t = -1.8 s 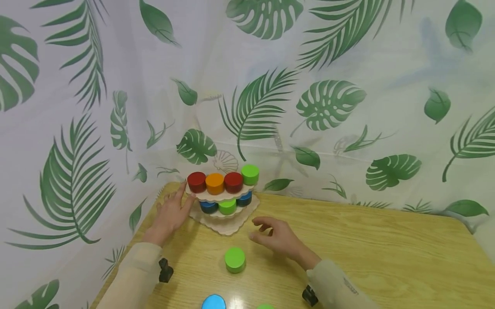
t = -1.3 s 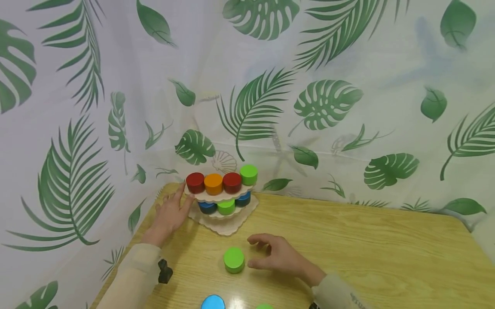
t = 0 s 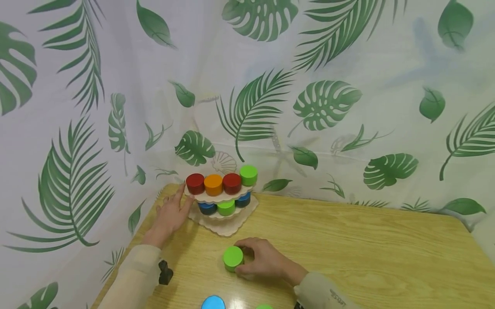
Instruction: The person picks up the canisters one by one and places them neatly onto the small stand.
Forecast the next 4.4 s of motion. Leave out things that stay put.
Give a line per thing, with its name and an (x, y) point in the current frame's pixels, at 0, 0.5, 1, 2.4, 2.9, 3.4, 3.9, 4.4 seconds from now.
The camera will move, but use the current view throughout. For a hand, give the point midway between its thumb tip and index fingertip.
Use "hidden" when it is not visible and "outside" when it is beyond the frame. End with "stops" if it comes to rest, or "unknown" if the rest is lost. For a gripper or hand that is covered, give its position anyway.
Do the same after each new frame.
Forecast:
green canister: (233, 258) (221, 237) (218, 231) (215, 227) (214, 225) (211, 225) stops
right hand: (243, 250) (230, 231) (227, 227) (228, 226) (229, 226) (227, 226) stops

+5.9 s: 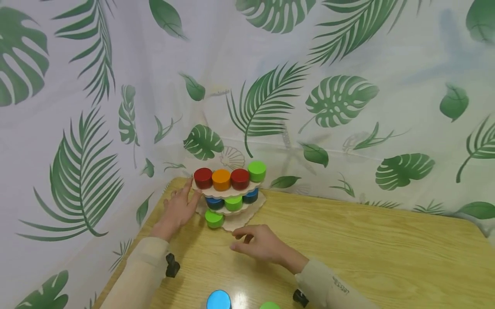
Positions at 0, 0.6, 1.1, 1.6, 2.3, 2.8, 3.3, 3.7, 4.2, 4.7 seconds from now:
green canister: (270, 306) (270, 306) (270, 306) (270, 306) (258, 293) (243, 250) (234, 232) (234, 228) (234, 223) (234, 222)
right hand: (241, 233) (264, 266) (271, 292) (273, 296) (263, 281) (249, 243) (242, 226) (241, 223) (241, 218) (243, 217)

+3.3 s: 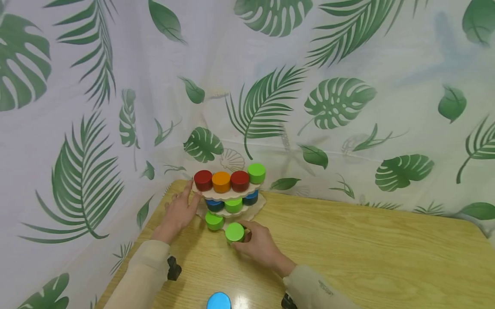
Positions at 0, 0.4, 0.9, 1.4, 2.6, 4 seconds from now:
green canister: (234, 233) (234, 229) (234, 225) stops
right hand: (242, 227) (241, 224) (242, 220) (243, 219) (252, 226) (236, 293)

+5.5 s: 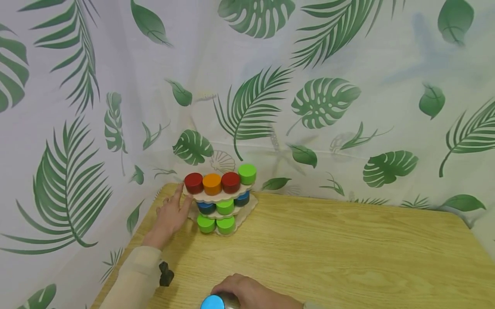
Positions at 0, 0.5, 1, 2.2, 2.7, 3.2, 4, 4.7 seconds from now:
blue canister: (213, 303) (215, 302) (216, 299) (231, 260) (241, 240) (245, 227) (246, 219) hidden
right hand: (224, 295) (226, 293) (228, 287) (242, 250) (250, 233) (254, 221) (255, 213) unknown

